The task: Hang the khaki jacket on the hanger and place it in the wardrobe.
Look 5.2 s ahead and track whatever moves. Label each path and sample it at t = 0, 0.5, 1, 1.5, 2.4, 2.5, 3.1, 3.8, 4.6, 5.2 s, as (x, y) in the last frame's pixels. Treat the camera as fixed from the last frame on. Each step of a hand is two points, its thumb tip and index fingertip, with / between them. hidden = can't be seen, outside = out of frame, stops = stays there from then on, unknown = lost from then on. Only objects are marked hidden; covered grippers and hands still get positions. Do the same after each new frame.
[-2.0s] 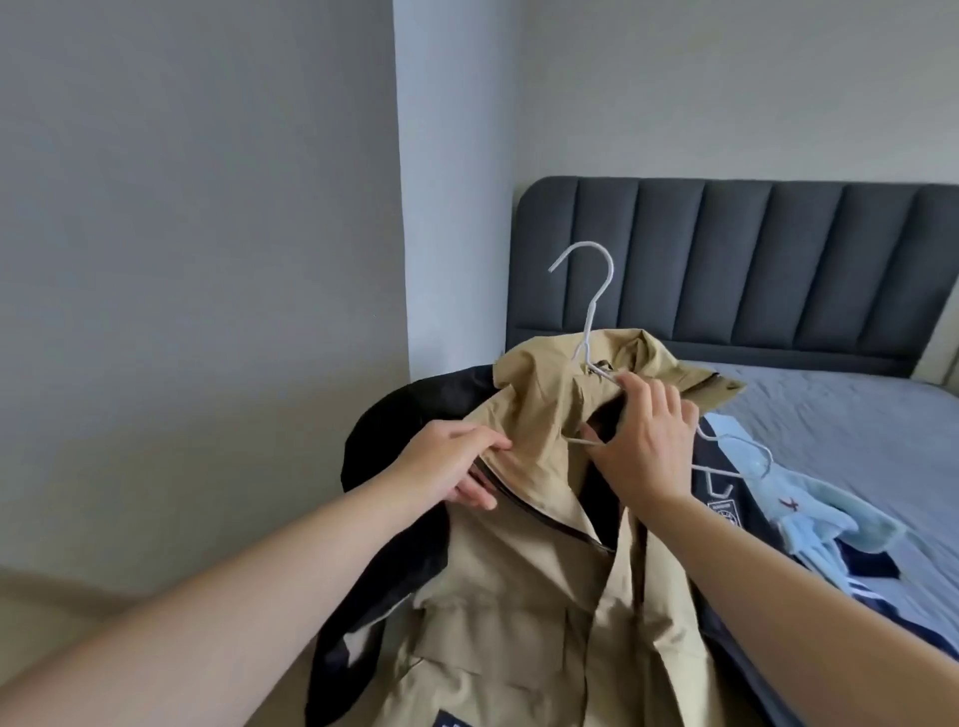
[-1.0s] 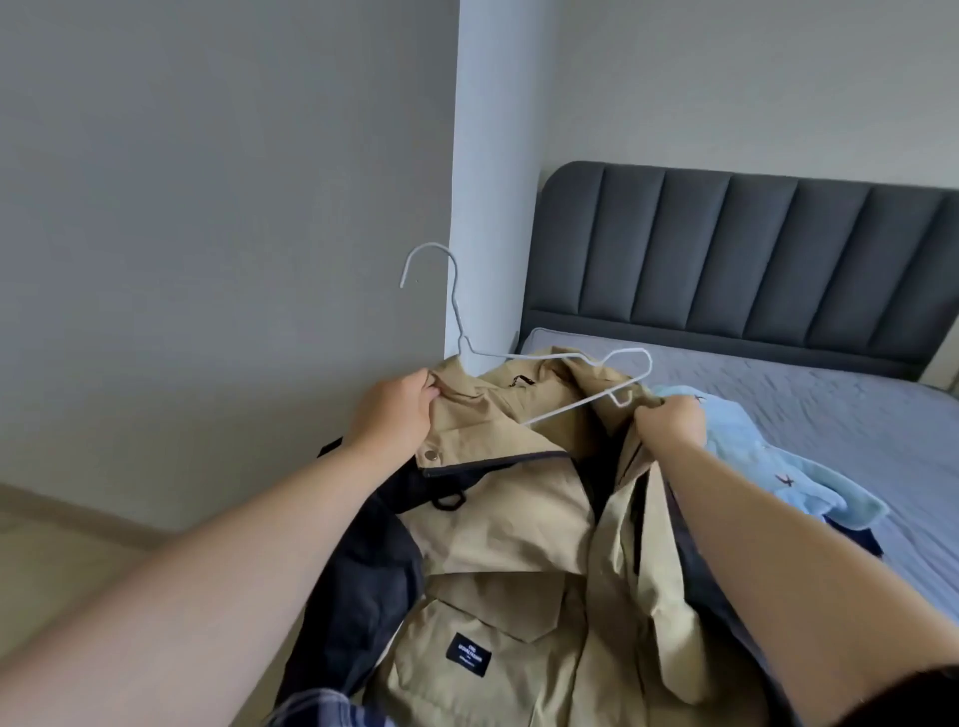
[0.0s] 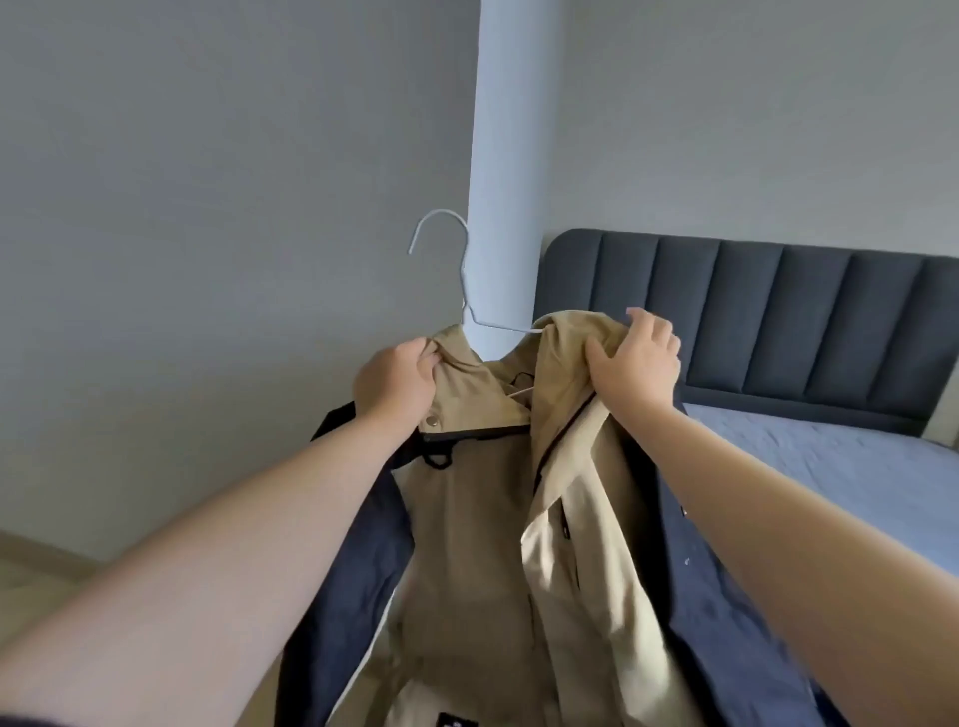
khaki and black jacket: (517, 555) (351, 347) (143, 362) (85, 445) (154, 454) (156, 460) (115, 498) (63, 529) (193, 502) (184, 506)
white wire hanger: (468, 307) outside (148, 87) (73, 186) (127, 196) (127, 216) (104, 208) (102, 252) (179, 263) (198, 273)
left hand: (423, 348)/(418, 371) (229, 31)/(223, 62) (72, 117)/(71, 135) (3, 220)/outside (5, 321)/(28, 293) (15, 294)/outside (13, 258)/outside outside (110, 306)/(100, 309) (131, 327)/(84, 330)
right hand: (594, 337)/(625, 316) (488, 95)/(482, 105) (249, 121)/(219, 121) (190, 288)/(210, 280) (274, 269)/(263, 265) (278, 293)/(265, 285) (234, 352)/(311, 374) (304, 369)/(337, 338) (321, 306)/(313, 296) (345, 327)/(329, 319)

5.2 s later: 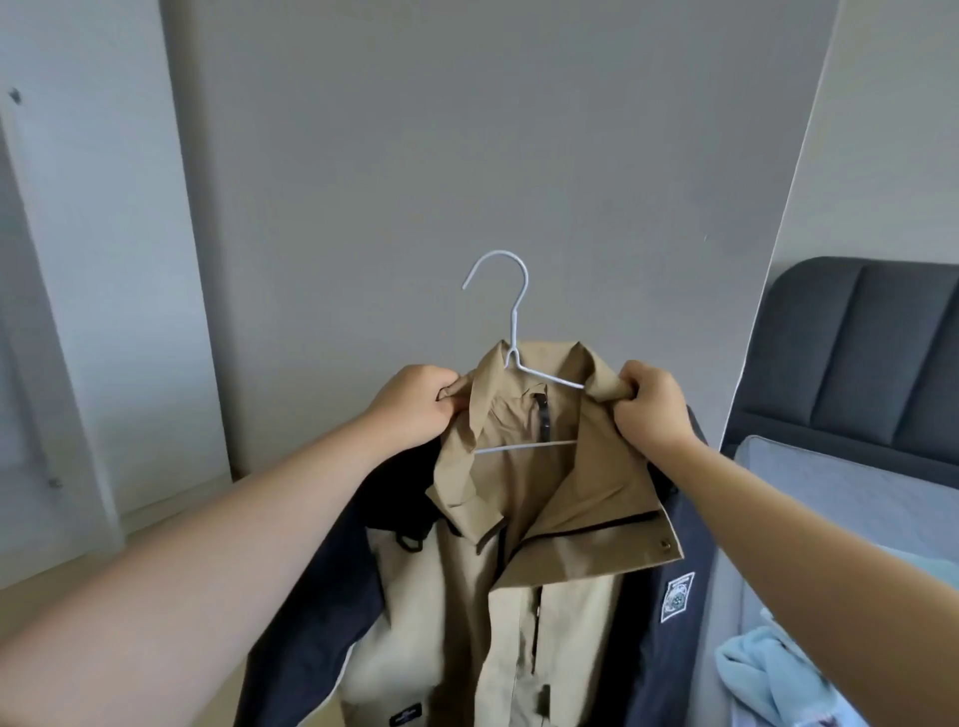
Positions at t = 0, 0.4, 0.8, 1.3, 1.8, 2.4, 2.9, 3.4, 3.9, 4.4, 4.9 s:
khaki and black jacket: (494, 577) (488, 600) (481, 597) (485, 592) (499, 588) (502, 589) (517, 557) (731, 441) outside outside outside
white wire hanger: (512, 351) (542, 393) (500, 385) (501, 366) (496, 367) (517, 375) (549, 301) outside outside (881, 427) (821, 562)
left hand: (456, 397)/(434, 403) (473, 423)/(445, 420) (435, 424)/(424, 430) (442, 376)/(455, 376) (438, 353)/(437, 355) (464, 403)/(465, 396) (481, 351)/(466, 359) (740, 46)/(692, 50) outside (861, 479)/(844, 490) outside
right hand: (633, 409)/(623, 402) (589, 401)/(594, 402) (588, 373)/(585, 378) (598, 421)/(593, 435) (576, 411)/(585, 416) (597, 420)/(599, 422) (633, 349)/(637, 361) outside outside outside outside

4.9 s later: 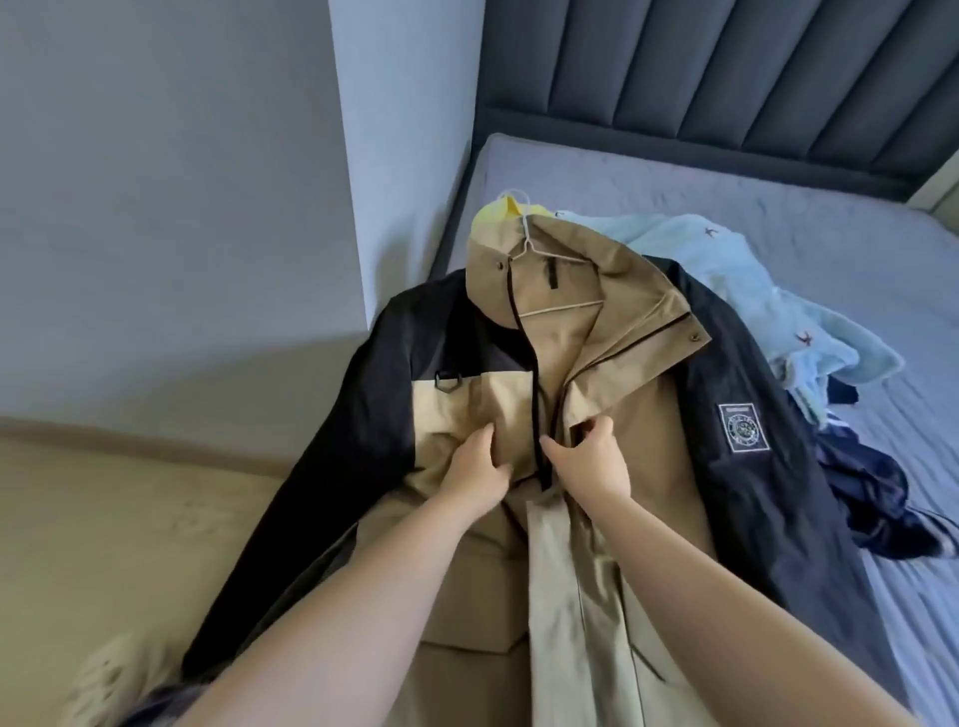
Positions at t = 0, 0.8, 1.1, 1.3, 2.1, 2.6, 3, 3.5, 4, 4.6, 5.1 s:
khaki and black jacket: (547, 510) (546, 524) (545, 527) (545, 531) (544, 528) (539, 527) (540, 512) (533, 504) (524, 496) stops
left hand: (508, 461)/(490, 418) (530, 525)/(496, 477) (552, 535)/(501, 482) (548, 546)/(503, 482) (545, 556)/(526, 477) (543, 555)/(526, 491) (566, 456)/(536, 460) (509, 477)/(496, 493) (536, 399)/(508, 383) (476, 391)/(473, 370) (528, 391)/(540, 354)
right hand: (547, 435)/(582, 430) (546, 489)/(536, 479) (540, 494)/(539, 486) (545, 485)/(546, 484) (571, 486)/(568, 493) (575, 397)/(572, 404) (564, 401)/(571, 413) (569, 320)/(566, 332) (549, 259)/(547, 273) (555, 266)/(550, 268) (577, 307)/(594, 283)

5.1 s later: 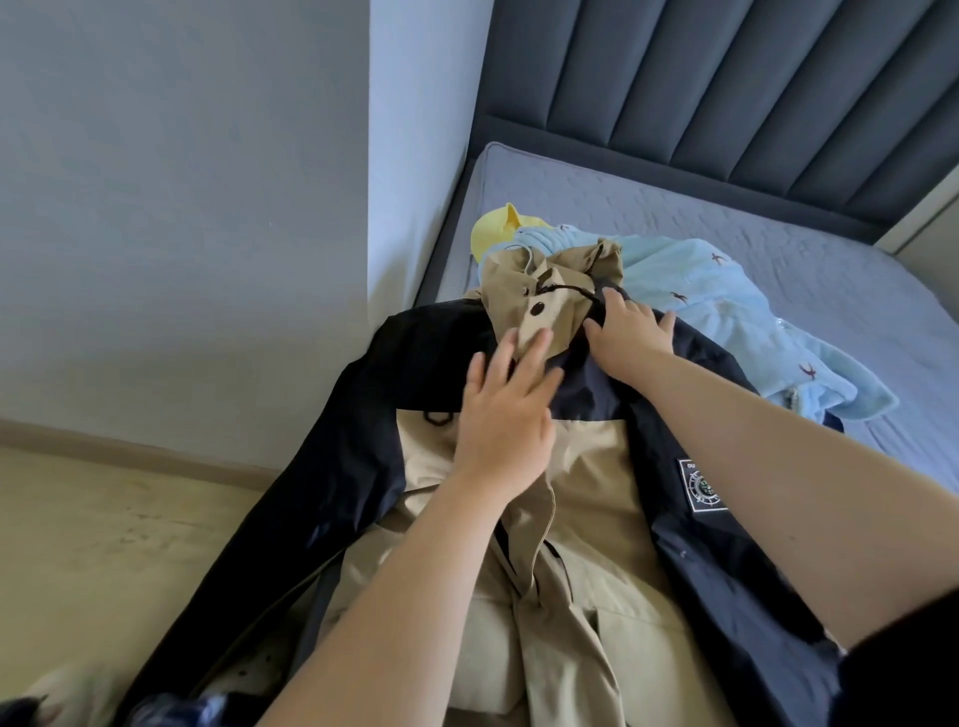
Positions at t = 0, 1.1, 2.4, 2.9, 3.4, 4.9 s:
khaki and black jacket: (524, 517) (506, 513) hidden hidden hidden hidden
left hand: (543, 405)/(556, 365) (483, 419)/(465, 381) unknown
right hand: (591, 317)/(607, 292) (571, 328)/(578, 319) unknown

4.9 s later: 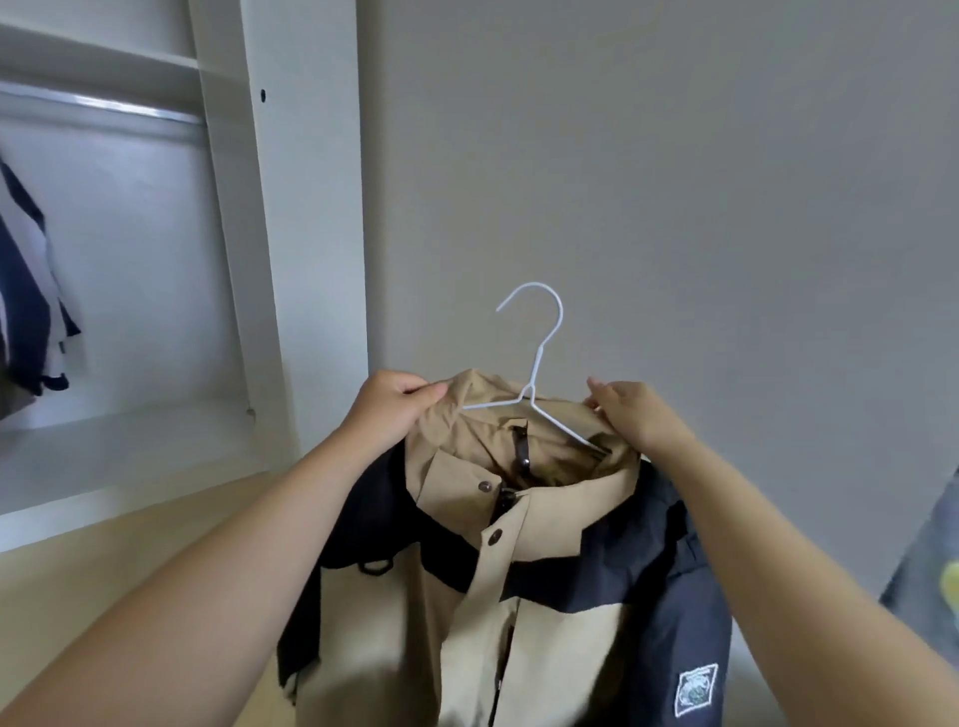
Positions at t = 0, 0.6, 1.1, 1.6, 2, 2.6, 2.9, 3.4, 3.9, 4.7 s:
khaki and black jacket: (502, 577) (562, 691) (564, 697) (572, 690) (557, 653) (550, 653) (551, 648) (560, 660) (571, 665) (567, 686)
white wire hanger: (530, 388) (595, 489) (606, 499) (598, 504) (572, 480) (570, 469) (565, 467) (592, 475) (604, 483) (592, 499)
left hand: (444, 386)/(407, 413) (497, 485)/(500, 496) (555, 535)/(543, 505) (539, 519)/(526, 524) (517, 499)/(504, 504) (514, 489)/(501, 496) (504, 486)/(495, 490) (530, 492)/(516, 496) (560, 508)/(548, 487) (549, 517)/(529, 531)
right hand: (586, 378)/(583, 417) (628, 532)/(662, 574) (640, 542)/(661, 577) (695, 526)/(687, 519) (658, 527)/(655, 555) (645, 522)/(651, 511) (687, 548)/(667, 513) (635, 526)/(629, 517) (659, 542)/(656, 545) (668, 529)/(647, 528)

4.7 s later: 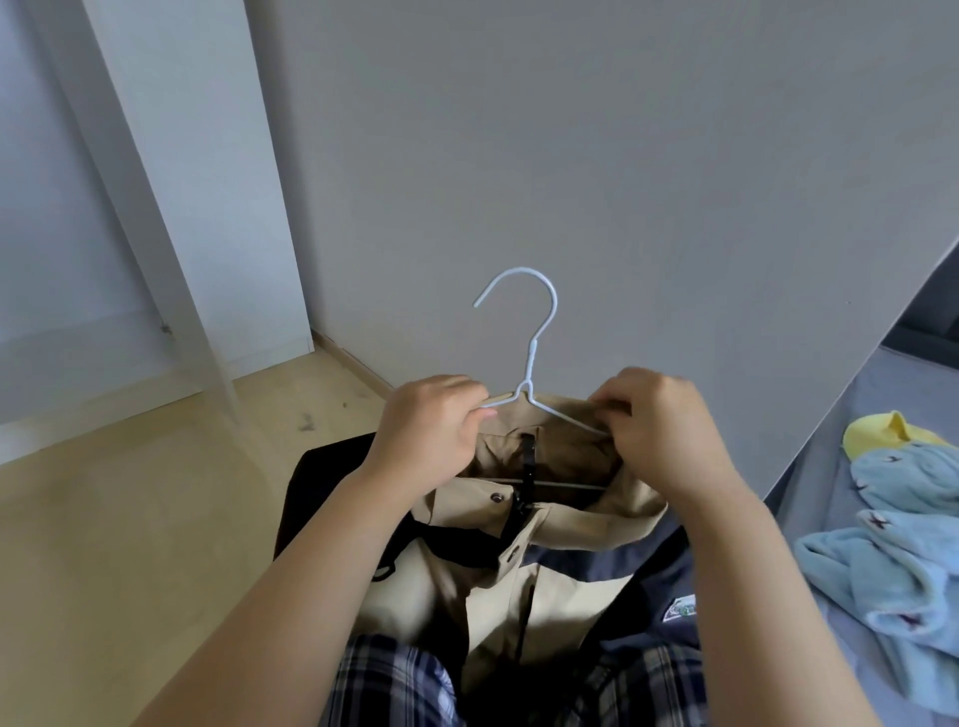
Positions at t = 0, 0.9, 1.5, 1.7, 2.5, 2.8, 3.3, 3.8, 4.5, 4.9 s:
khaki and black jacket: (502, 570) (509, 550) (507, 561) (505, 559) (496, 557) (498, 534) (448, 446) (364, 300) outside outside
white wire hanger: (527, 384) (513, 354) (546, 362) (547, 359) (535, 360) (525, 318) (440, 215) (341, 166) outside outside
left hand: (481, 407)/(457, 424) (461, 376)/(449, 398) (429, 410)/(439, 383) (428, 404)/(441, 369) (498, 413)/(478, 411) (478, 348)/(452, 366) (402, 247)/(386, 264) (320, 183)/(312, 203) outside outside
right hand: (609, 408)/(587, 409) (658, 433)/(642, 394) (609, 403)/(601, 422) (611, 402)/(599, 417) (595, 398)/(599, 420) (584, 354)/(587, 376) (497, 241)/(500, 261) (378, 192)/(385, 203) outside outside

